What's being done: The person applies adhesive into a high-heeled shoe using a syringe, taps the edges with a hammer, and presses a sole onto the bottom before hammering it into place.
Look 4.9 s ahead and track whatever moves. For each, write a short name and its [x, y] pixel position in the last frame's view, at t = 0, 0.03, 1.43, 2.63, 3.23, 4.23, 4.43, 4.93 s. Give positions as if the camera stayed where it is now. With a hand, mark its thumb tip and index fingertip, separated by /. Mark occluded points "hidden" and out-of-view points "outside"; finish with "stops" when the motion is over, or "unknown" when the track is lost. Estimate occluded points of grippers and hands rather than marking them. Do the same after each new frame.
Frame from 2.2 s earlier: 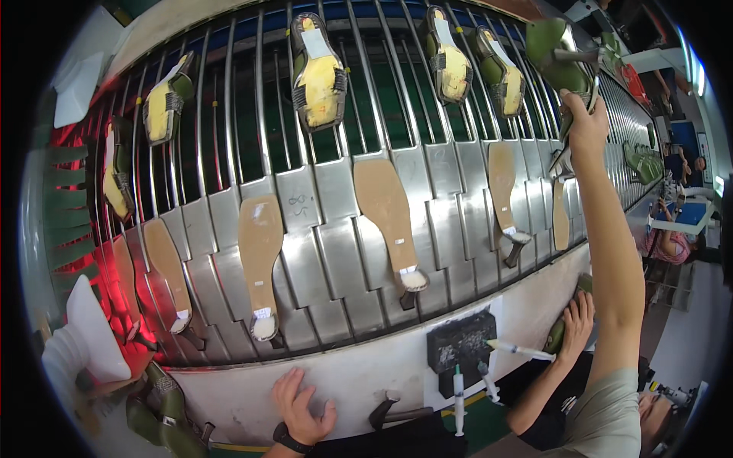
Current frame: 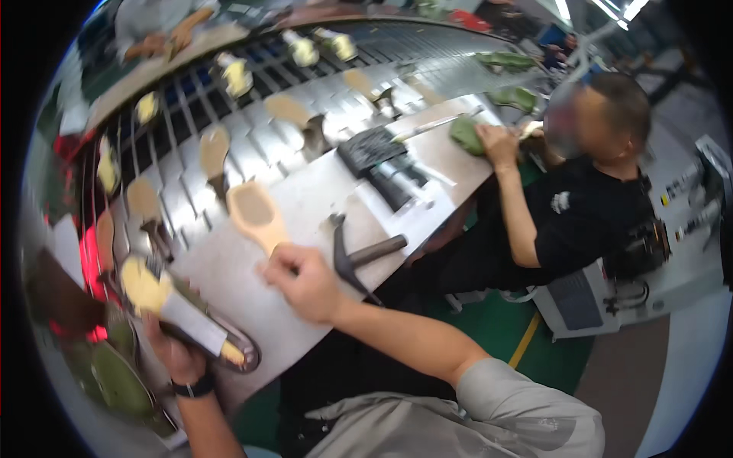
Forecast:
metallic rhinestone shoe on green last: [183, 311] [190, 315] [205, 305] [203, 371] [224, 390] [229, 413] [232, 421] [235, 360]
tan sole with silver high heel: [261, 223] [267, 226] [339, 326] [287, 379] [281, 399] [293, 423] [296, 428] [281, 336]
left hand: [142, 307]/[167, 272] [143, 307]/[170, 271] [149, 280]/[179, 255] [197, 378]/[195, 337] [302, 456]/[221, 357] [230, 423]/[229, 402] [252, 426]/[226, 416] [166, 303]/[208, 252]
right hand: [254, 265]/[269, 286] [261, 265]/[275, 285] [351, 337]/[340, 328] [300, 401]/[290, 408] [313, 410]/[309, 411] [309, 429]/[318, 430] [309, 438]/[319, 437] [301, 314]/[277, 327]

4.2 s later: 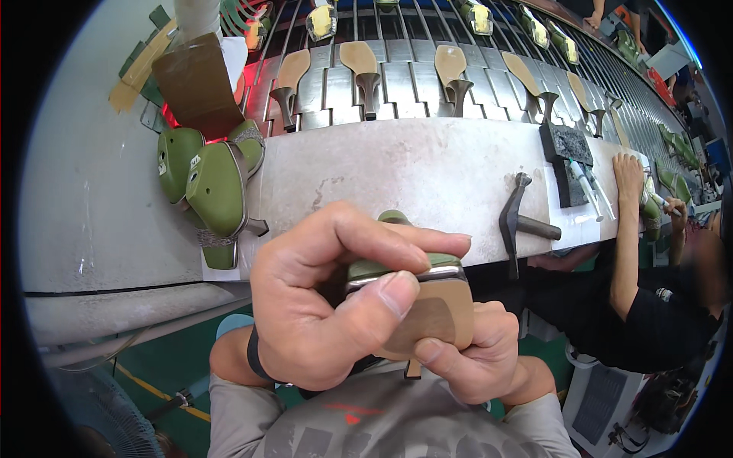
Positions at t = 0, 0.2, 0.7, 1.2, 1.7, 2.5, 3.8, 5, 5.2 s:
metallic rhinestone shoe on green last: [401, 266] [395, 277] [422, 221] [440, 217] [425, 227] [374, 255] [452, 215] [383, 234] [390, 228]
tan sole with silver high heel: [429, 321] [427, 329] [481, 226] [498, 216] [484, 227] [347, 301] [441, 241] [398, 258] [405, 253]
left hand: [404, 276]/[402, 255] [420, 295]/[387, 268] [424, 111]/[464, 110] [467, 152]/[483, 99] [437, 162]/[461, 114] [328, 230]/[313, 210] [324, 175]/[379, 181] [327, 171]/[413, 187] [365, 142]/[409, 180]
right hand: [414, 340]/[414, 347] [407, 349]/[409, 354] [506, 220]/[456, 223] [523, 204]/[477, 197] [512, 227]/[461, 225] [380, 323]/[389, 315] [546, 238]/[529, 211] [410, 256]/[413, 228] [415, 224]/[418, 200]

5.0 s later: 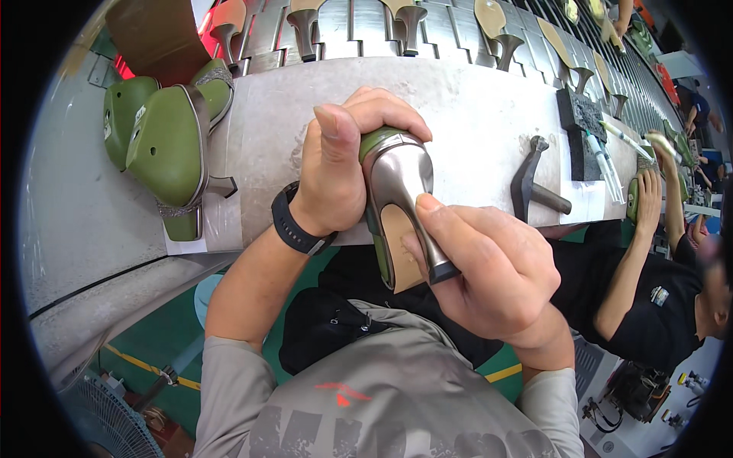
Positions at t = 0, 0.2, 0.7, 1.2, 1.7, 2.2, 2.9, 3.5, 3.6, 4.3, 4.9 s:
metallic rhinestone shoe on green last: [384, 200] [390, 191] [411, 187] [415, 192] [415, 195] [423, 192] [403, 171] [402, 168] [399, 165] [408, 161] [416, 155]
tan sole with silver high heel: [403, 235] [410, 225] [444, 190] [450, 198] [449, 202] [455, 180] [418, 202] [409, 203] [405, 199] [415, 197] [425, 191]
left hand: [308, 110]/[420, 138] [364, 73]/[414, 129] [452, 74]/[457, 87] [458, 68]/[463, 93] [460, 65]/[461, 84] [462, 66]/[463, 87] [390, 234]/[358, 193] [396, 212]/[388, 183] [404, 207]/[396, 183] [393, 195]/[389, 186] [400, 185]/[390, 168]
right hand: [416, 229]/[428, 196] [424, 187]/[435, 157] [437, 138]/[447, 142] [425, 142]/[453, 156] [427, 169]/[456, 171] [442, 200]/[463, 183] [449, 188]/[452, 148] [420, 192]/[445, 182] [415, 191]/[439, 179] [428, 184]/[452, 168] [450, 185]/[471, 161]

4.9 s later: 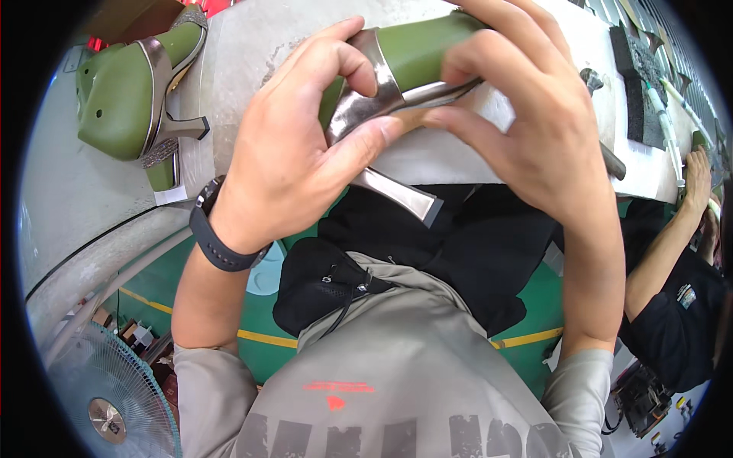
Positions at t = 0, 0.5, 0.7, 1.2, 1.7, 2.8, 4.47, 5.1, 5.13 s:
metallic rhinestone shoe on green last: [395, 69] [412, 63] [411, 64] [416, 61] [451, 69] [461, 71] [465, 58] [405, 104] [407, 106]
tan sole with silver high heel: [410, 118] [421, 115] [412, 118] [444, 108] [480, 107] [499, 77] [495, 66] [385, 169] [387, 168]
dark cobbler's hammer: [605, 143] [605, 143] [605, 143] [590, 141] [578, 140] [590, 90] [597, 9] [585, 139] [582, 145]
left hand: [378, 111]/[361, 88] [396, 119]/[375, 63] [400, 137]/[398, 13] [441, 115]/[424, 16] [464, 114]/[472, 0] [460, 140]/[495, 20] [536, 69]/[478, 17] outside/[451, 36] outside/[452, 36]
right hand: [451, 112]/[477, 75] [456, 102]/[465, 62] [459, 101]/[466, 55] [468, 97]/[465, 33] [593, 146]/[590, 105] [586, 88]/[557, 59] outside [538, 116]/[541, 66] [531, 122]/[540, 71]

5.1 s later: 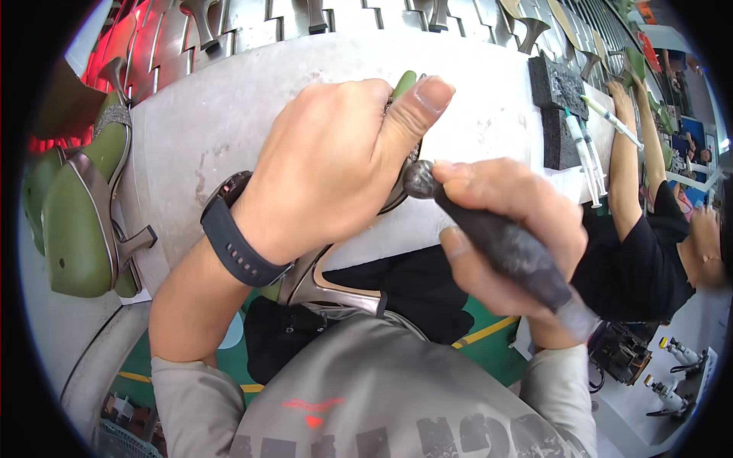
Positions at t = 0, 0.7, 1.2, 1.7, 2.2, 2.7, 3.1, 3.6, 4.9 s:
metallic rhinestone shoe on green last: [344, 223] [353, 192] [363, 174] [365, 169] [474, 284] [367, 256] [351, 287] [307, 208] [312, 205]
tan sole with silver high heel: [338, 284] [341, 251] [352, 272] [399, 173] [514, 283] [512, 321] [468, 368] [364, 195] [363, 192]
dark cobbler's hammer: [495, 238] [414, 291] [510, 234] [500, 80] [617, 364] [603, 412] [600, 390] [455, 340] [449, 368]
left hand: [445, 88]/[376, 126] [367, 158]/[349, 143] [420, 185]/[358, 108] [394, 196]/[367, 103] [497, 290]/[606, 207] [488, 290]/[593, 256] [458, 316]/[549, 308] [398, 268]/[371, 242] [378, 260]/[366, 248]
right hand: [450, 220]/[459, 185] [388, 266]/[400, 244] [469, 236]/[476, 189] [463, 60]/[448, 53] [617, 375]/[646, 324] [588, 444]/[627, 350] [583, 415]/[599, 332] [428, 329]/[436, 310] [417, 359]/[418, 340]

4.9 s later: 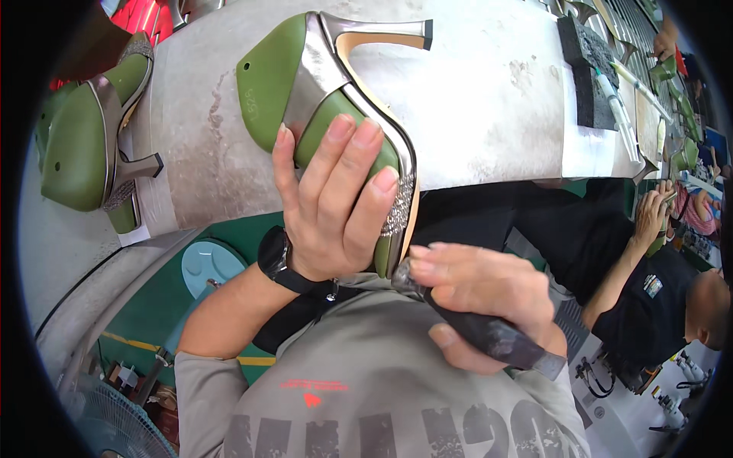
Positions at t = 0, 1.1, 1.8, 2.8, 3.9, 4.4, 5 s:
metallic rhinestone shoe on green last: [326, 120] [336, 142] [349, 161] [338, 151] outside outside outside
tan sole with silver high heel: [384, 109] [396, 135] [382, 132] [376, 126] outside outside outside
dark cobbler's hammer: [475, 326] [522, 96] [484, 60] [533, 94] [496, 96] stops
tan sole with silver high heel: [620, 16] [620, 16] [620, 16] [620, 16] [620, 16] [613, 19] outside
left hand: [398, 196]/[384, 163] [404, 219]/[412, 194] [360, 156]/[330, 24] [339, 166]/[328, 23] [410, 123]/[398, 67] [391, 39]/outside [415, 26]/outside
right hand: [435, 316]/[440, 285] [471, 80]/[460, 86] outside/[466, 2] [485, 28]/[483, 22] outside [617, 22]/[621, 17] outside

